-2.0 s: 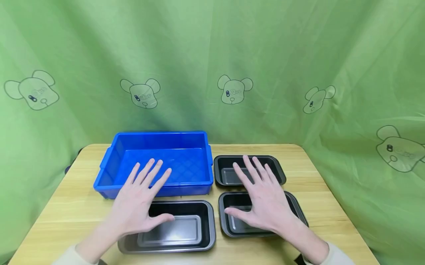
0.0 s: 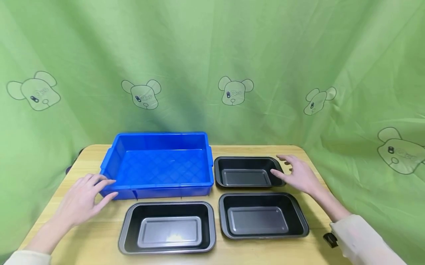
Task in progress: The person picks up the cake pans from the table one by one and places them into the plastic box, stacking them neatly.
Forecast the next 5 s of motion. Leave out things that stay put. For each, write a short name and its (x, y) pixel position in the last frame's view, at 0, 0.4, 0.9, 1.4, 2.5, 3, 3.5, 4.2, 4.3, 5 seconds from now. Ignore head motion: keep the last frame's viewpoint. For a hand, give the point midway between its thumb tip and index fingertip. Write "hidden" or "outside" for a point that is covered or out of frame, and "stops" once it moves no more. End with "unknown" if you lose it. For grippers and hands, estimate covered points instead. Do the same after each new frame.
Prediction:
dark metal loaf pan: (250, 172) (250, 172) (250, 172) (250, 172) (250, 172) (251, 173) (251, 172) (255, 163) (255, 162) (255, 148)
right hand: (283, 162) (285, 159) (283, 157) (282, 158) (279, 160) (281, 159) (284, 157) (291, 151) (291, 150) (294, 137)

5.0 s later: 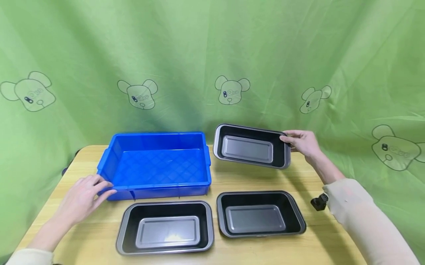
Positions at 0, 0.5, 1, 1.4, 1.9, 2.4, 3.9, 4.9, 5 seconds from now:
dark metal loaf pan: (252, 146) (242, 145) (229, 143) (216, 144) (200, 144) (186, 147) (156, 163) (147, 166) (146, 166)
right hand: (290, 135) (283, 133) (270, 131) (257, 131) (241, 131) (227, 132) (195, 145) (187, 150) (187, 151)

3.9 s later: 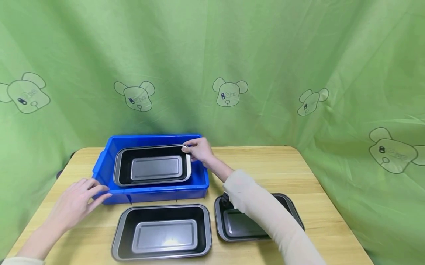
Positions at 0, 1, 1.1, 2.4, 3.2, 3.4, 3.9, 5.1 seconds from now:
dark metal loaf pan: (153, 166) (143, 169) stops
right hand: (193, 147) (184, 152) (185, 153) (191, 150) (221, 145) (230, 150) (260, 157) (293, 185)

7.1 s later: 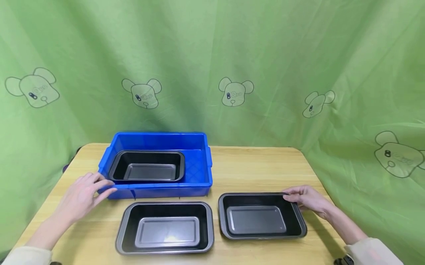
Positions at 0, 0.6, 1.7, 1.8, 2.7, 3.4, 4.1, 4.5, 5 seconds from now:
dark metal loaf pan: (262, 216) (263, 211) (264, 197) (264, 195) (246, 174) (229, 165) (212, 160) (202, 157) (191, 154)
right hand: (292, 194) (296, 191) (300, 179) (299, 177) (285, 158) (269, 149) (253, 144) (244, 142) (233, 140)

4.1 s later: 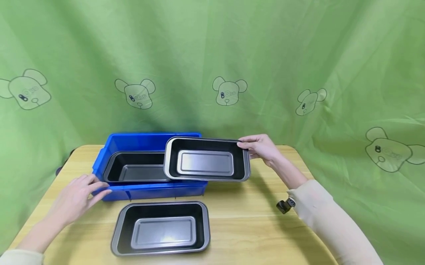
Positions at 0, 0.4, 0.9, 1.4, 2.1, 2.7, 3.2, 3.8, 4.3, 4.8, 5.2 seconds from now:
dark metal loaf pan: (207, 159) (197, 156) (185, 153) (173, 153) (158, 156) (149, 158) (145, 160) (143, 163) (142, 165) stops
right hand: (247, 143) (239, 141) (227, 139) (215, 138) (200, 140) (192, 142) (187, 143) (184, 147) (184, 149) (184, 151) (185, 153)

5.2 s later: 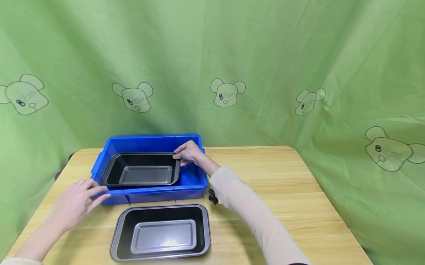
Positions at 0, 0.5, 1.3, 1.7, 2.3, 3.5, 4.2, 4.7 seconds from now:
right hand: (184, 155) (186, 155) (196, 148) (200, 155) (215, 171) (213, 205) (208, 209) (208, 208)

